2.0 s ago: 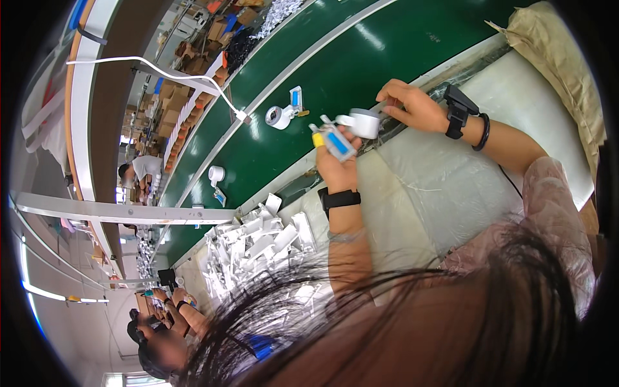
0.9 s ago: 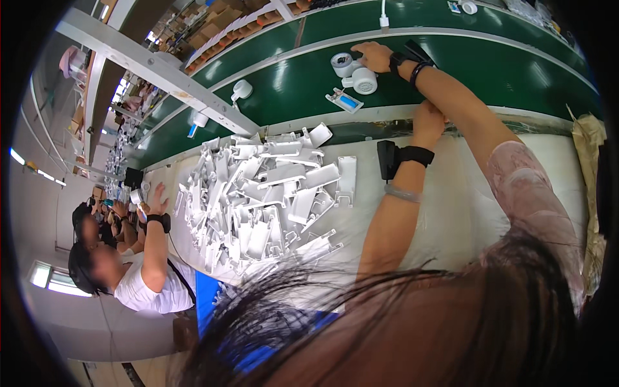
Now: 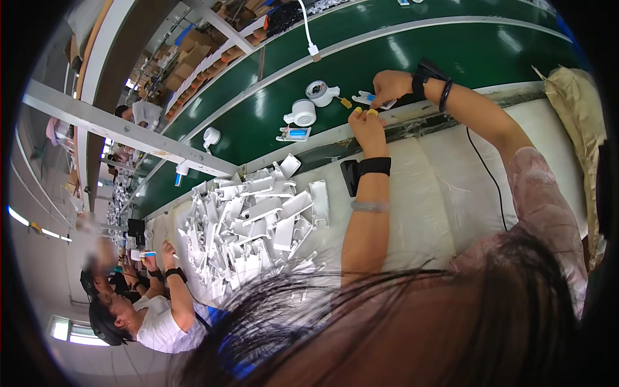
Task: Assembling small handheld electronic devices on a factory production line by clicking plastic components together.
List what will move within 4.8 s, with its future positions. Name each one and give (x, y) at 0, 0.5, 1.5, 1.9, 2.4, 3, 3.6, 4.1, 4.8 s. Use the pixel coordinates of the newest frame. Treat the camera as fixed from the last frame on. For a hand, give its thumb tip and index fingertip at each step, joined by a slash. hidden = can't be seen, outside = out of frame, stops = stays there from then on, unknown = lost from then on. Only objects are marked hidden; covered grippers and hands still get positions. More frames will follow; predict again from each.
white handheld fan with blue battery: (346, 100) (383, 112) (449, 136) (447, 135) (438, 128) (428, 118) (441, 117) stops
left hand: (368, 110)/(360, 108) (395, 109)/(397, 105) (410, 140)/(411, 127) (402, 118)/(401, 106) (400, 109)/(403, 111) (395, 109)/(391, 100) (409, 119)/(403, 99) (416, 120)/(410, 99) (416, 122)/(411, 101)
right hand: (374, 107)/(387, 98) (412, 113)/(410, 104) (432, 128)/(427, 130) (433, 138)/(424, 154) (432, 118)/(435, 114) (417, 116)/(415, 114) (426, 117)/(426, 118) stops

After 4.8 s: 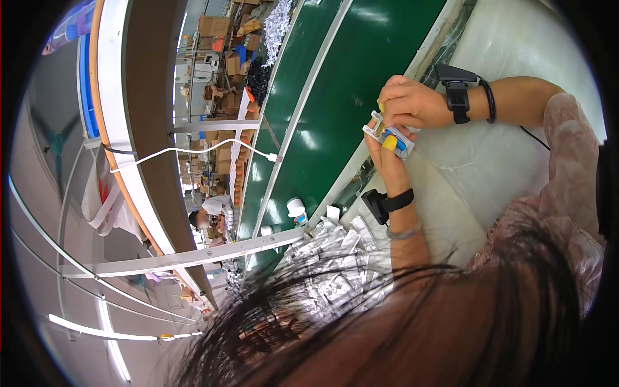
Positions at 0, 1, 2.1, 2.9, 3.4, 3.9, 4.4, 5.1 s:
white handheld fan with blue battery: (392, 136) (398, 137) (394, 139) (396, 139) (394, 140) (386, 135) (380, 130) (383, 126)
left hand: (389, 134)/(376, 114) (385, 128)/(378, 114) (383, 127)/(384, 116) (382, 127)/(395, 121) (381, 129)/(385, 119) (360, 132)/(371, 118) (352, 137)/(363, 123) (351, 138)/(371, 119)
right hand: (395, 125)/(392, 123) (395, 127)/(396, 124) (393, 130)/(387, 126) (396, 129)/(391, 124) (393, 131)/(389, 125) (400, 135)/(379, 113) (403, 126)/(383, 103) (384, 105)/(382, 95)

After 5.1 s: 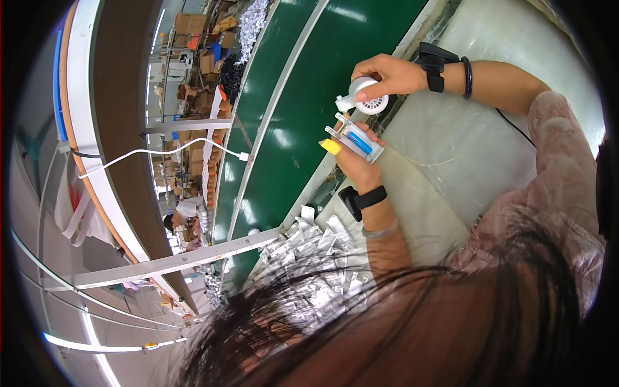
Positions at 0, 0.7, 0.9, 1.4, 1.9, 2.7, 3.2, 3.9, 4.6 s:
white handheld fan with blue battery: (359, 123) (364, 117) (365, 116) (386, 117) (397, 123) (402, 138) (400, 144) (353, 144) (347, 141)
left hand: (325, 136)/(346, 116) (337, 128)/(359, 115) (337, 128)/(363, 115) (356, 123)/(392, 124) (366, 123)/(401, 121) (383, 116)/(400, 115) (388, 117)/(393, 114) (328, 134)/(331, 123) (325, 135)/(321, 129)
right hand: (360, 100)/(358, 91) (357, 91)/(347, 76) (357, 93)/(349, 79) (371, 103)/(370, 93) (377, 111)/(384, 102) (355, 107)/(381, 113) (353, 111)/(384, 113) (356, 108)/(352, 105) (381, 163)/(347, 132)

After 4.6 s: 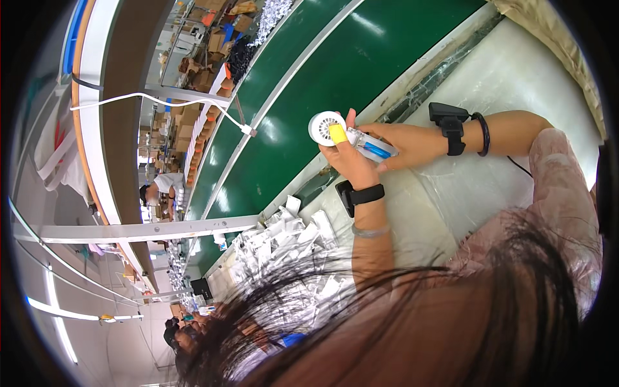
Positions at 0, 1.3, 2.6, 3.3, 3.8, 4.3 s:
white handheld fan with blue battery: (353, 137) (348, 130) (361, 126) (351, 118) (345, 125) (364, 108)
white plastic handle cover: hidden hidden hidden (327, 292) (311, 280) (446, 81)
left hand: (334, 127)/(328, 121) (333, 127)/(333, 118) (347, 116)/(345, 111) (339, 141)/(328, 138) (343, 131)/(330, 127) (364, 98)/(354, 97)
right hand: (383, 165)/(356, 129) (384, 143)/(358, 122) (394, 127)/(365, 116) (338, 288)/(325, 286) (317, 275)/(310, 270) (394, 69)/(383, 61)

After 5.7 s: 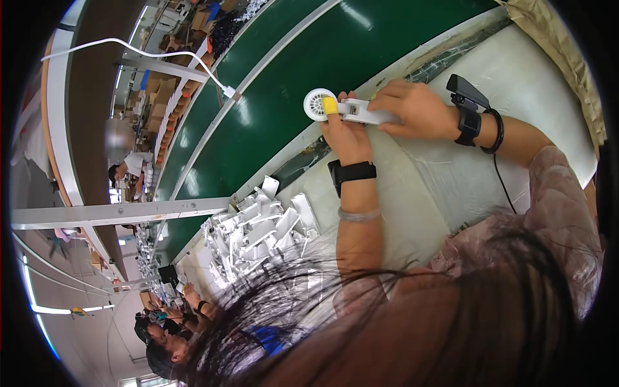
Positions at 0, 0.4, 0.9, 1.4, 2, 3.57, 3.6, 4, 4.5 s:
white handheld fan with blue battery: (344, 108) (348, 109) (355, 100) (360, 95) (371, 81) (309, 76) stops
white plastic handle cover: (369, 112) (368, 113) (380, 104) (383, 101) (393, 93) (319, 88) stops
left hand: (326, 102)/(328, 95) (330, 100)/(333, 94) (346, 100)/(329, 90) (340, 100)/(326, 89) (351, 98)/(342, 83) (403, 158)/(385, 127) (402, 152)/(384, 121) (408, 124)/(396, 92) (392, 136)/(378, 104)
right hand: (387, 125)/(375, 106) (383, 126)/(374, 106) (381, 111)/(376, 93) (381, 111)/(379, 118) (374, 122)/(371, 117) (386, 142)/(384, 145) (382, 145)/(380, 148) (383, 146)/(373, 149) (385, 149)/(376, 155)

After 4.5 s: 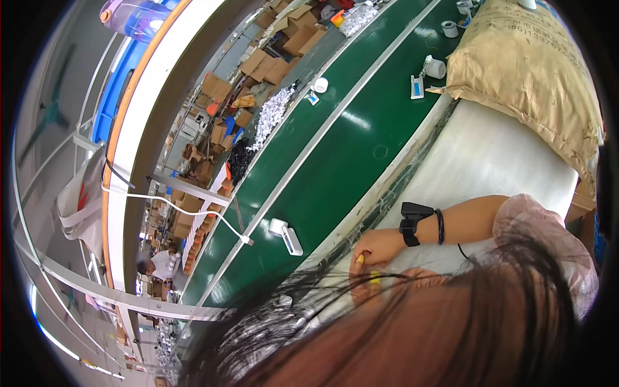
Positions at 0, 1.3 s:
left hand: (373, 250)/(357, 228) (375, 274)/(360, 254)

